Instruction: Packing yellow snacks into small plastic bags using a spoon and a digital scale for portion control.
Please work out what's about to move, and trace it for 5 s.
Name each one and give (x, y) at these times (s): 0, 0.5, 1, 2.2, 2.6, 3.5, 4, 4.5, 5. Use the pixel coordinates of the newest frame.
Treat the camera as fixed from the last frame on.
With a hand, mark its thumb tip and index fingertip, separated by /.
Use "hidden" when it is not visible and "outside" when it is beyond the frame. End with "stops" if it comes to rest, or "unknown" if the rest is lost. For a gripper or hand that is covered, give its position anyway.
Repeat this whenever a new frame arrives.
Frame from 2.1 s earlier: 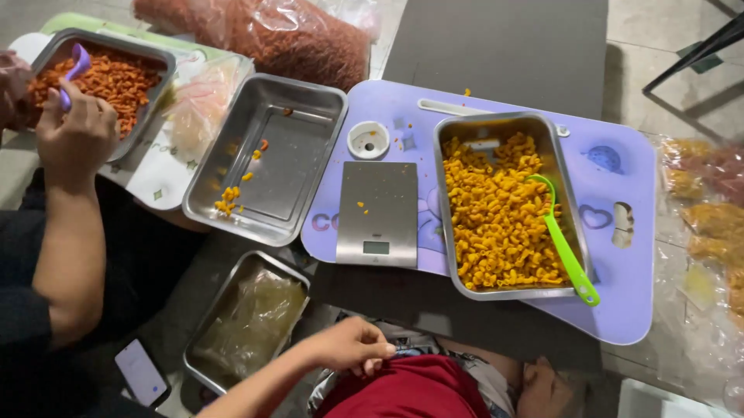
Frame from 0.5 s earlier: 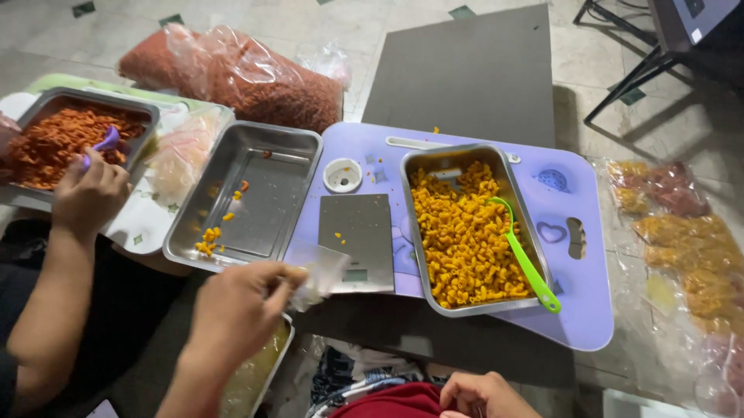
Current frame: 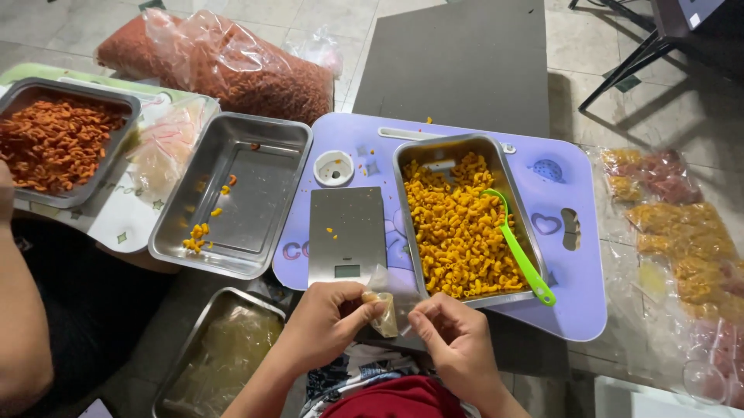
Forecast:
small clear plastic bag: (381, 307) (287, 254) (327, 217) (231, 216) (223, 234) (296, 189) (346, 196) (427, 254) (436, 277)
small clear plastic bag: (406, 311) (374, 329) (356, 303) hidden hidden hidden hidden hidden hidden
left hand: (383, 302)/(367, 323) (281, 260)/(285, 264) (316, 221)/(319, 220) (233, 226)/(234, 223) (223, 241)/(227, 242) (297, 198)/(301, 199) (351, 214)/(354, 213) (445, 288)/(417, 215) (455, 273)/(445, 259)
right hand: (411, 315)/(414, 317) (387, 328)/(402, 341) (342, 305)/(352, 284) (343, 319)/(348, 296) (251, 358)/(256, 334) (355, 186)/(353, 181) (387, 190)/(377, 174) (437, 264)/(445, 275) (443, 279)/(449, 289)

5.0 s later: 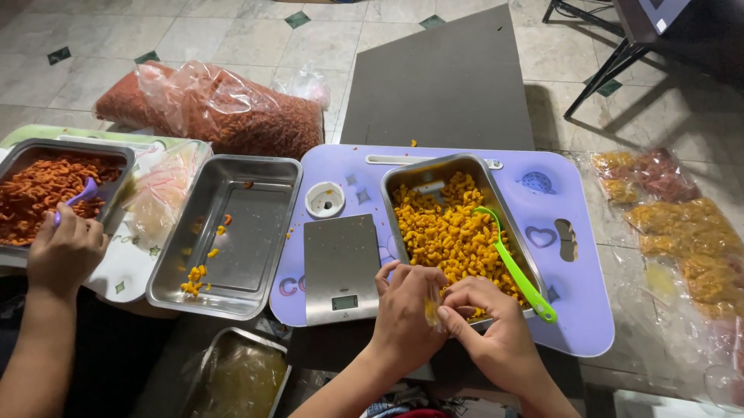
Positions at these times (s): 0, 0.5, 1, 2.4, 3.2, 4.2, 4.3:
green plastic spoon: (508, 260) (508, 260) (508, 260) (521, 224) (533, 230) (519, 236) (515, 244)
small clear plastic bag: (434, 309) (440, 307) (400, 269) (430, 209) (439, 220) (421, 207) (415, 208)
left hand: (453, 303)/(441, 289) (462, 308)/(453, 289) (441, 280)/(413, 255) (464, 208)/(442, 208) (480, 236)/(449, 211) (454, 209)/(432, 195) (444, 209)/(423, 195)
right hand: (440, 310)/(448, 320) (454, 310)/(458, 321) (510, 289)/(535, 278) (518, 224)/(515, 236) (541, 229)/(530, 240) (521, 236)/(523, 245) (517, 243)/(515, 258)

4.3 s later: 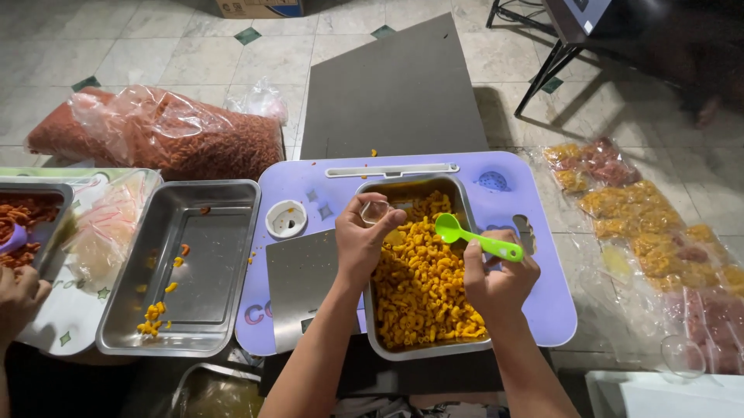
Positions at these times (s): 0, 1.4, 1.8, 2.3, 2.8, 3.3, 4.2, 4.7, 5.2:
green plastic spoon: (475, 239) (473, 230) (474, 228) (463, 235) (475, 224) (467, 228) (468, 232) (448, 242) (452, 235)
small clear plastic bag: (377, 214) (395, 218) (395, 220) (386, 217) stops
left hand: (405, 212)/(384, 200) (431, 230)/(405, 211) (430, 229)/(404, 212) (426, 227)/(393, 209) (429, 228)/(399, 210) (429, 228)/(397, 205) (422, 220)/(392, 204) (431, 232)/(400, 210) (418, 219)/(393, 200)
right hand: (478, 238)/(477, 253) (480, 231)/(476, 225) (466, 232)/(470, 224) (461, 230)/(461, 230) (486, 237)/(478, 222) (472, 238)/(469, 226) (475, 230)/(470, 229) (459, 254)/(462, 240) (449, 237)/(451, 232)

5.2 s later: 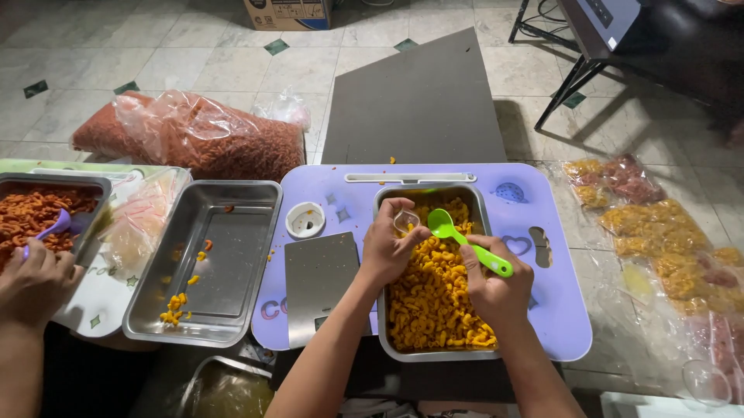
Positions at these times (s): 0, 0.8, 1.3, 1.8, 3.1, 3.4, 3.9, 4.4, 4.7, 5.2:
green plastic spoon: (466, 243) (472, 238) (454, 233) (479, 241) (495, 231) (485, 233) (478, 238) (487, 239) stops
left hand: (433, 227)/(410, 208) (439, 229)/(410, 214) (414, 212)/(407, 207) (424, 220)/(407, 209) (436, 226)/(412, 212) (443, 231)/(418, 215) (430, 224)/(406, 207) (437, 228)/(409, 212) (435, 224)/(411, 215) (445, 235)/(421, 219)
right hand: (463, 246)/(465, 241) (473, 241)/(474, 235) (457, 246)/(451, 229) (493, 242)/(479, 233) (512, 247)/(501, 230) (502, 251)/(492, 230) (490, 240)/(481, 232) (500, 239)/(485, 234) (502, 238)/(488, 235) (503, 254)/(494, 233)

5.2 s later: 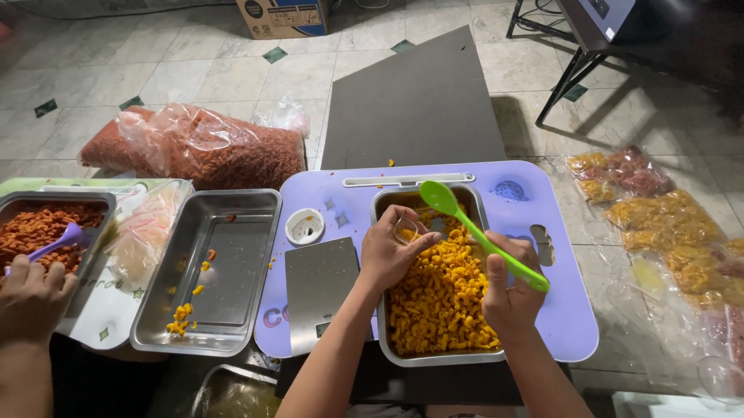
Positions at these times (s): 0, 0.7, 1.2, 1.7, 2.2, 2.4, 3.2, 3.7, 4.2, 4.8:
green plastic spoon: (480, 237) (483, 235) (481, 236) (471, 241) (483, 235) (499, 229) (474, 238) (492, 231) (486, 240) (466, 239)
left hand: (440, 238)/(417, 222) (431, 227)/(408, 216) (436, 231)/(413, 218) (433, 230)/(411, 219) stops
right hand: (498, 255)/(489, 234) (498, 236)/(483, 232) (498, 252)/(490, 232) (481, 241)/(469, 235) (500, 236)/(483, 232) (513, 237)/(498, 224) (488, 240)/(473, 234) (510, 240)/(495, 225) (493, 256)/(484, 238) (481, 241)/(475, 238)

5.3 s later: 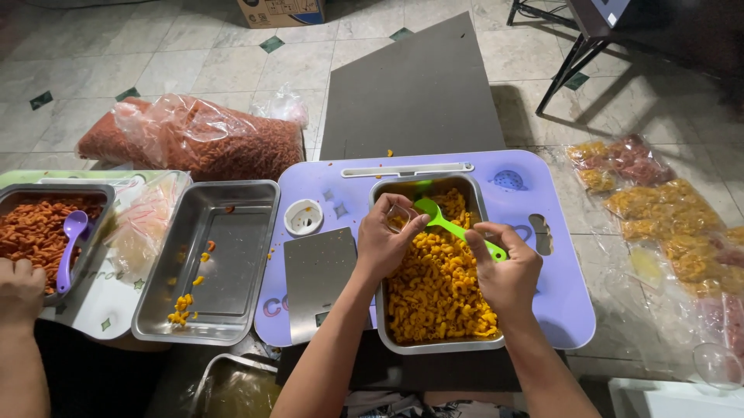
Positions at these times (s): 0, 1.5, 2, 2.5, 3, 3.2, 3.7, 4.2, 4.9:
green plastic spoon: (458, 231) (471, 218) (463, 228) (459, 228) (458, 227) (459, 234) (466, 230) (461, 231) (473, 227)
right hand: (469, 232)/(477, 226) (477, 240)/(468, 225) (473, 238)/(463, 227) (473, 237)/(462, 227) (467, 241)/(460, 230) (471, 241)/(463, 233) (482, 237)/(475, 227) (478, 239)/(471, 230) (488, 236)/(481, 226)

